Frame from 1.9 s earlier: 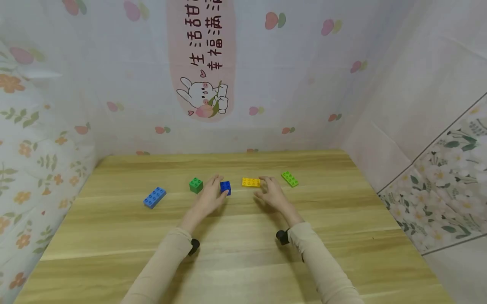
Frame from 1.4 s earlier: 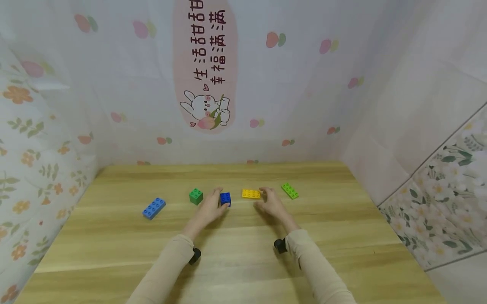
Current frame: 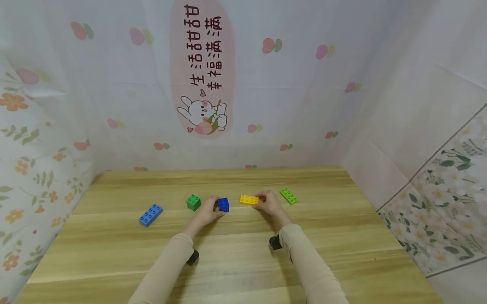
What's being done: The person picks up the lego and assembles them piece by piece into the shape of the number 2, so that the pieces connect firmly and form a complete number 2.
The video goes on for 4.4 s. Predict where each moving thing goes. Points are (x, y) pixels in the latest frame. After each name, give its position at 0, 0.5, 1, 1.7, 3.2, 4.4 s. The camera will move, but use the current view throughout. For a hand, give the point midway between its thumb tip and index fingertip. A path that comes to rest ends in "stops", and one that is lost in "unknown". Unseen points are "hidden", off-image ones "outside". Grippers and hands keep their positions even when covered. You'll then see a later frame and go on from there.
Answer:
dark blue square brick: (223, 204) (222, 198) (217, 190) (209, 189) (228, 199) (234, 209)
yellow flat brick: (249, 199) (250, 195) (248, 186) (238, 206) (240, 213) (243, 212)
left hand: (225, 207) (224, 201) (220, 193) (212, 192) (231, 204) (236, 212)
right hand: (256, 203) (256, 198) (256, 189) (245, 206) (247, 215) (247, 215)

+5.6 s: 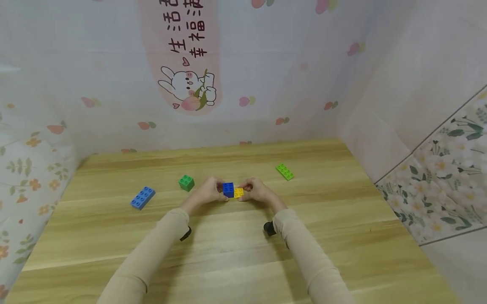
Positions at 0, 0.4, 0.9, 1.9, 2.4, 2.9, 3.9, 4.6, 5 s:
light blue flat brick: (142, 198) (142, 198) (142, 198) (140, 198) (141, 196) (163, 170) (229, 176) (233, 183) (232, 185)
left hand: (230, 196) (230, 195) (221, 194) (141, 199) (142, 201) (161, 174) (229, 180) (232, 185) (231, 187)

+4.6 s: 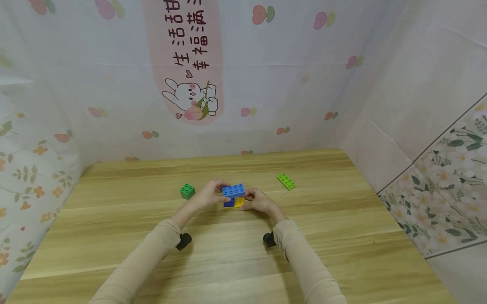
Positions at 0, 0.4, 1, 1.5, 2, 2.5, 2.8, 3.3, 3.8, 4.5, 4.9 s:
left hand: (233, 193) (232, 194) (233, 195) (233, 196) (233, 197) (233, 196) (233, 196) (217, 190) (185, 185) (190, 194) (191, 188)

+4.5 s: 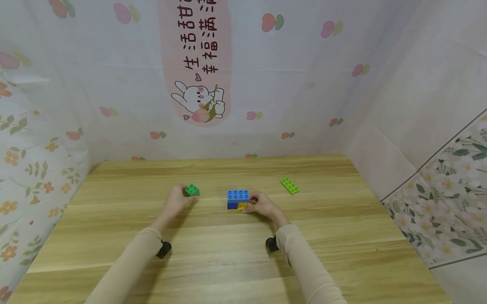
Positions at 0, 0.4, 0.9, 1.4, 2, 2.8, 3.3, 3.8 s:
green square brick: (192, 191) (192, 187) (204, 179) (226, 179) (242, 184) (243, 183) (245, 188) (243, 190)
left hand: (195, 195) (195, 189) (206, 181) (229, 181) (245, 185) (247, 187) (249, 191) (248, 192)

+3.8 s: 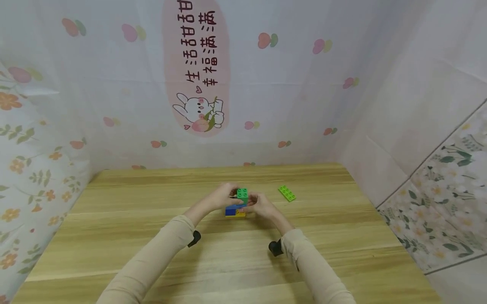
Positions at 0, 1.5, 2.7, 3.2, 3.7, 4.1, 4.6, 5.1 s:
lime green flat brick: (287, 193) hidden hidden (286, 191) (286, 193) (285, 193) (281, 190) (269, 183)
left hand: (246, 198) (239, 202) (232, 206) stops
right hand: (242, 207) (240, 210) (272, 190) (290, 192) (290, 197) (288, 196) (286, 197) (276, 188)

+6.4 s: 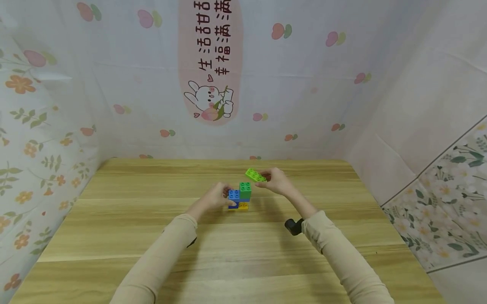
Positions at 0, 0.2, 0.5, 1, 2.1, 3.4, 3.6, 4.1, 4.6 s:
lime green flat brick: (256, 176) (254, 175) (252, 177) (246, 178) (241, 185) stops
right hand: (260, 179) (258, 180) (255, 180) (250, 183) (244, 187) stops

